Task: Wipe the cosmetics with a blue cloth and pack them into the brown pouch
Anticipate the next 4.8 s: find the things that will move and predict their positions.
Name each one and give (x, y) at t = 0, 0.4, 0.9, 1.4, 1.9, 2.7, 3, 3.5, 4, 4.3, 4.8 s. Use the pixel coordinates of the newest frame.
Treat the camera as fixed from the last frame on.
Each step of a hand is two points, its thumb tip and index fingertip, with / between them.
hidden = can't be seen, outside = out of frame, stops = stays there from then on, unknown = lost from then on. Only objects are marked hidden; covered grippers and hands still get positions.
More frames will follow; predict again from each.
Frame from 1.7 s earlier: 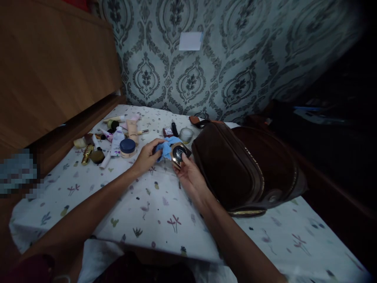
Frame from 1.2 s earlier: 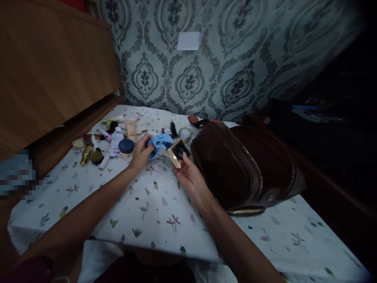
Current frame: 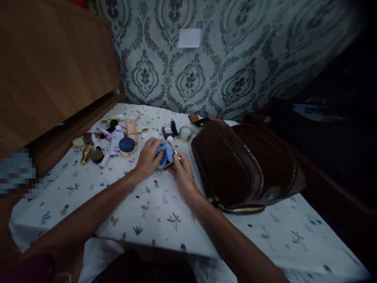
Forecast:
blue cloth: (165, 154) (166, 155) (168, 165) (165, 173) (162, 163) (223, 169) (222, 170) (221, 172) stops
gold glittery compact case: (173, 156) (178, 159) (183, 163) (181, 168) (183, 162) (266, 145) (255, 151) (240, 158) stops
left hand: (163, 149)/(165, 147) (172, 155)/(167, 151) (174, 162)/(179, 149) (173, 172)/(177, 162) (170, 160)/(173, 151) (222, 164)/(246, 156) (221, 166)/(242, 156) (220, 167)/(242, 156) (219, 169)/(241, 157) (219, 170)/(240, 156) (220, 171)/(238, 155)
right hand: (174, 154)/(174, 155) (186, 149)/(178, 149) (189, 147)/(175, 152) (183, 147)/(174, 155) (189, 165)/(184, 158) (282, 150)/(277, 133) (256, 161)/(255, 145) (249, 156)/(243, 149) unknown

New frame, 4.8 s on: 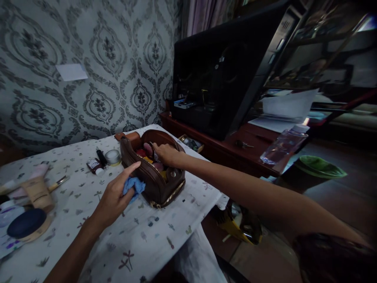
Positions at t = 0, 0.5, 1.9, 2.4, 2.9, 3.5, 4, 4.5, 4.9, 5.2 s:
blue cloth: (134, 186) (135, 187) hidden hidden hidden (114, 190) (94, 223) (93, 211) (93, 204) (88, 184)
left hand: (134, 184)/(139, 163) (133, 185)/(139, 163) (146, 178)/(144, 179) unknown
right hand: (158, 154)/(152, 149) (159, 155)/(153, 148) (161, 154)/(153, 147) (162, 155)/(154, 148) (166, 131)/(162, 134) (143, 228)/(147, 231) unknown

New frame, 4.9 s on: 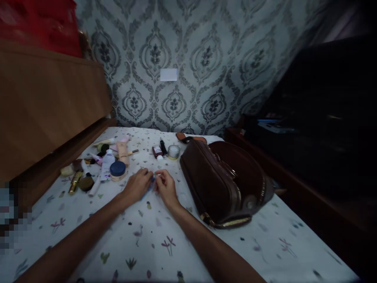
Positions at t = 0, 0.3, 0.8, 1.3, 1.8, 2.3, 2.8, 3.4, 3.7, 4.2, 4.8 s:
blue cloth: (151, 180) (151, 163) (154, 154) (150, 162) (143, 173) (142, 175) (146, 178) (152, 182) (146, 182) (145, 184) (153, 181)
dark red bottle with white cap: (157, 152) (157, 152) (158, 156) (157, 163) (156, 174) (155, 176) (157, 175) (159, 177) (157, 179) (155, 181) (160, 176)
left hand: (148, 179)/(151, 180) (154, 155)/(155, 151) (162, 149)/(157, 146) unknown
right hand: (155, 176)/(155, 175) (153, 180)/(150, 177) (154, 181)/(150, 177) (157, 175)/(159, 165) (159, 170)/(160, 171) (165, 168)/(164, 165) (164, 170)/(164, 165) (161, 172)/(161, 164) (163, 170)/(162, 164) (160, 171)/(161, 168) (161, 170)/(163, 168)

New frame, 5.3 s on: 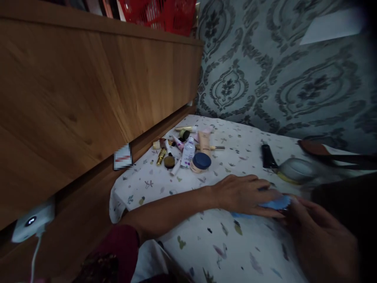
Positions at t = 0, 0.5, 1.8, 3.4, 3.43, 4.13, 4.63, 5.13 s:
blue cloth: (272, 204) (254, 197) (244, 196) (264, 210) (263, 210) outside hidden hidden
dark red bottle with white cap: (280, 203) (276, 202) (271, 198) (294, 213) (295, 213) outside hidden hidden
left hand: (282, 216)/(276, 196) (269, 198)/(265, 190) (264, 186)/(260, 183) (288, 192)/(267, 199) (288, 192)/(267, 200) unknown
right hand: (287, 196)/(284, 196) (286, 194)/(285, 197) (289, 199)/(288, 197) (289, 208)/(293, 215) (289, 208)/(293, 215) unknown

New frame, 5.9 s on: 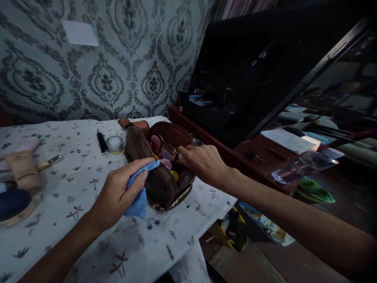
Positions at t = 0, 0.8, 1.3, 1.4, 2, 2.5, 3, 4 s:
left hand: (148, 171)/(155, 160) (148, 172)/(154, 159) (149, 173)/(154, 158) (149, 173)/(154, 158) (149, 172)/(154, 158) (149, 172)/(155, 157) (148, 173)/(154, 158) (143, 179)/(151, 159)
right hand: (179, 160)/(182, 155) (184, 158)/(182, 157) (183, 159)/(182, 158) (183, 159)/(182, 158) (187, 159)/(181, 157) (198, 164)/(185, 165) (191, 153)/(184, 152) (188, 153)/(183, 155)

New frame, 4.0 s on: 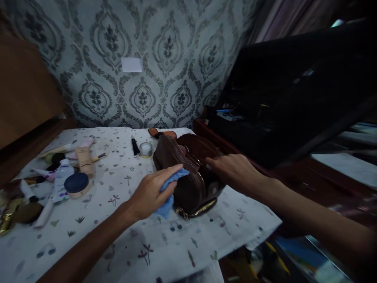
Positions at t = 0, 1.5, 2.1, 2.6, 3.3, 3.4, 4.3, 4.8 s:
blue cloth: (168, 195) (115, 197) (56, 183) (69, 185) outside outside (63, 196) (118, 193)
slim pale pink tube: (45, 213) (45, 213) (45, 213) (45, 213) (45, 213) (45, 213) (62, 189) hidden
left hand: (177, 182)/(184, 166) (118, 198)/(114, 200) (53, 180)/(58, 173) (69, 185)/(75, 181) outside outside (62, 202)/(69, 189) (119, 197)/(122, 189)
right hand: (217, 166)/(211, 168) (115, 187)/(118, 187) (109, 197)/(113, 199) (108, 199)/(113, 200) (109, 197)/(115, 197) (110, 197)/(115, 197) (106, 200)/(112, 200) (115, 190)/(119, 191)

